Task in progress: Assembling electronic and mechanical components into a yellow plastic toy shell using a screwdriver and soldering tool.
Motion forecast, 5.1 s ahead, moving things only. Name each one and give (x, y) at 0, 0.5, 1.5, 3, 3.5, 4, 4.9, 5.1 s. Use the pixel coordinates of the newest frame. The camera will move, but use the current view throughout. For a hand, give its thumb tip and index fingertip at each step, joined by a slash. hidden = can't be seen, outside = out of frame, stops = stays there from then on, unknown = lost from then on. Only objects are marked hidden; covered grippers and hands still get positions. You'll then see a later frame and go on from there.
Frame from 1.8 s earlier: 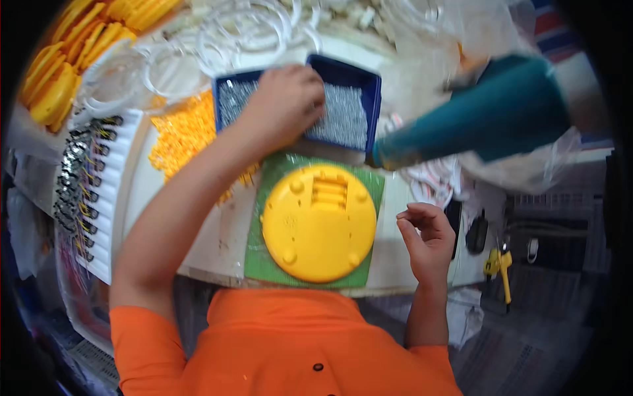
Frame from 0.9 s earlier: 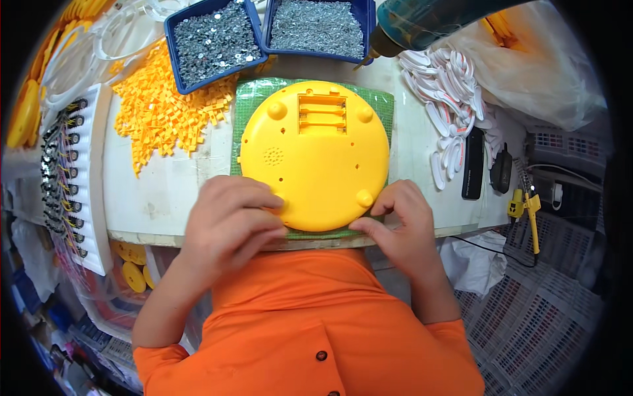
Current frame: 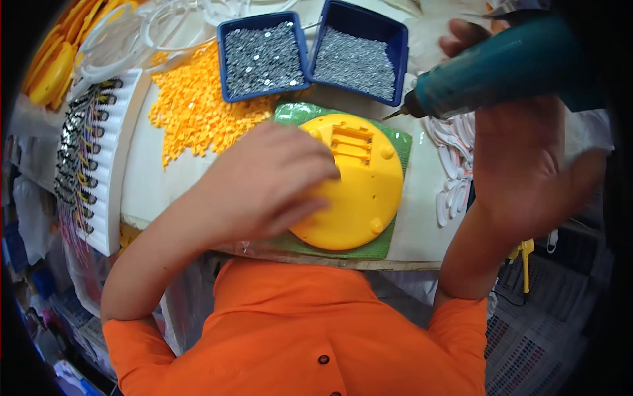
round yellow toy shell: (343, 182) (341, 191) (347, 191) (330, 190) stops
teal electric screwdriver: (504, 69) (494, 180) (488, 232) (319, 132) (393, 110) (409, 87) (468, 122) (464, 121)
left hand: (318, 203)/(330, 176) (383, 168)/(365, 138) (383, 171)/(367, 138) (310, 181)/(276, 132) (308, 180)/(282, 131) (338, 143)/(323, 106) (384, 166)/(373, 132) (385, 169)/(365, 139)

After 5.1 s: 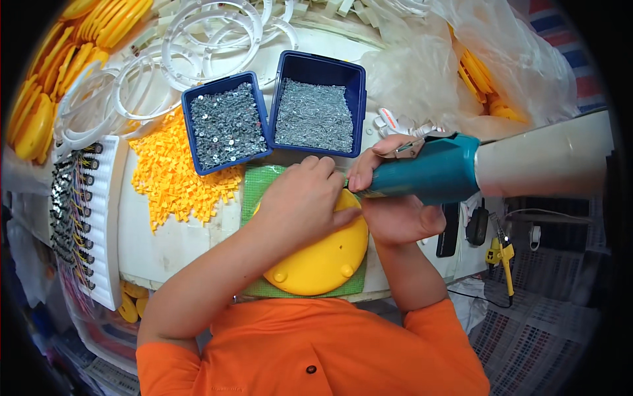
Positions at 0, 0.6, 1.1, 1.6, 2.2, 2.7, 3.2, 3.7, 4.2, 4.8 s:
teal electric screwdriver: (417, 172) (465, 256) (441, 254) (436, 327) (418, 329) (424, 331) (341, 355) (351, 352) (430, 309) (440, 306)
left hand: (352, 214)/(332, 188) (361, 253)/(362, 230) (358, 253)/(361, 228) (328, 288)/(339, 257) (331, 277)/(340, 253) (327, 284)/(338, 252) (278, 271)/(297, 253) (281, 275)/(298, 258) unknown
right hand: (447, 208)/(382, 141) (487, 286)/(438, 215) (455, 289)/(412, 220) (431, 314)/(411, 298) (371, 305)/(384, 295) (435, 337)/(400, 283) (353, 371)/(294, 310) (375, 376)/(313, 313) (464, 322)/(403, 255) (472, 352)/(405, 247)

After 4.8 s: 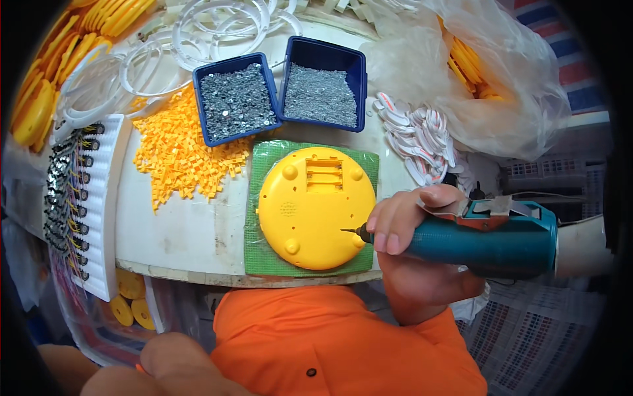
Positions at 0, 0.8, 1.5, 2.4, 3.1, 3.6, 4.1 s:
teal electric screwdriver: (467, 240) (443, 263) (368, 314) (439, 282) (475, 226) (455, 214) (462, 159)
right hand: (505, 290)/(425, 183) (446, 262)/(392, 227) (379, 353)/(311, 278) (419, 273)/(408, 249) (488, 232)/(454, 180) (475, 252)/(422, 172) (491, 182)/(418, 106)

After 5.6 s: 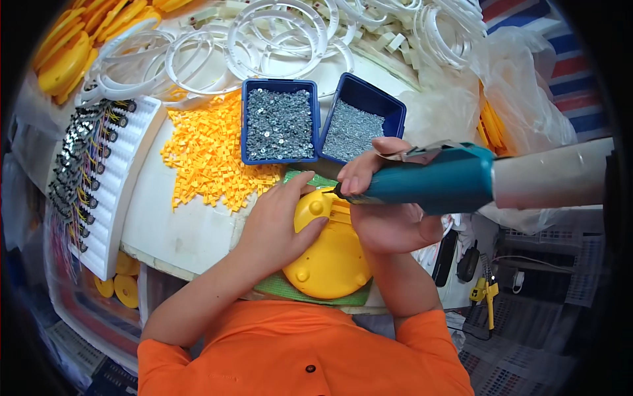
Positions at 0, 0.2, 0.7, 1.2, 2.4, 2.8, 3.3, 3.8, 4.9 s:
round yellow toy shell: (327, 243) (325, 244) (325, 244) (320, 247) (332, 244) (328, 243) (331, 242) (330, 244) (361, 215)
teal electric screwdriver: (420, 182) (408, 180) (442, 207) (402, 226) (456, 268) (438, 265) (433, 289) (399, 291) (447, 127)
left hand: (322, 220)/(312, 176) (324, 219)/(313, 174) (310, 238)/(294, 192) (307, 243)/(286, 202) (293, 283)/(304, 261) (288, 277)/(305, 260) (287, 274)/(298, 259) (285, 266)/(298, 257) (327, 225)/(341, 185)
right hand: (456, 215)/(379, 133) (436, 207)/(363, 137) (467, 249)/(384, 153) (426, 267)/(316, 184) (465, 289)/(432, 226) (452, 293)/(411, 224) (401, 286)/(381, 259) (380, 299)/(329, 249) (382, 232)/(399, 201)

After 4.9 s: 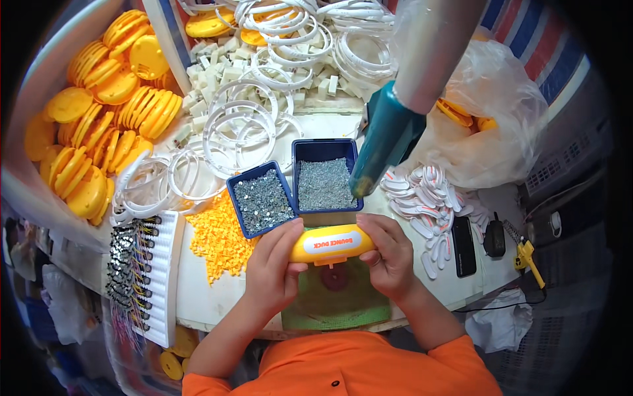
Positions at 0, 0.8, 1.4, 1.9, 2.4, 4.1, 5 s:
round yellow toy shell: (331, 245) (331, 288) (321, 284) (318, 284) (322, 267) (239, 336) (172, 387)
left hand: (310, 261)/(304, 229) (313, 342)/(325, 340) (312, 346)/(326, 342) (313, 345)/(326, 341) (317, 294)/(303, 248) (203, 321)/(211, 282) (182, 388)/(189, 381)
right hand: (358, 251)/(359, 221) (364, 302)/(354, 279) (350, 298)/(345, 272) (348, 292)/(345, 266) (358, 290)/(352, 240) unknown

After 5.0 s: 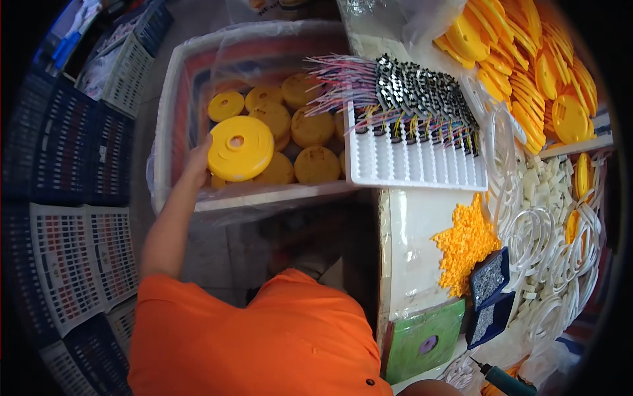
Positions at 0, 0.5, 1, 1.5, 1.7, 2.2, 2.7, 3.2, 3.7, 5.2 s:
round yellow toy shell: (240, 148) (278, 150) (308, 164) (315, 143) (315, 143) (315, 143) (315, 143) (319, 154) (291, 90) (262, 81)
left hand: (211, 134)/(221, 140) (268, 147)/(264, 154) (307, 166)/(309, 165) (290, 153)/(282, 147) (280, 144)/(273, 128) (280, 146)/(269, 121) (281, 156)/(271, 129) (318, 170)/(309, 161) (289, 135)/(282, 128) (269, 112)/(255, 92)

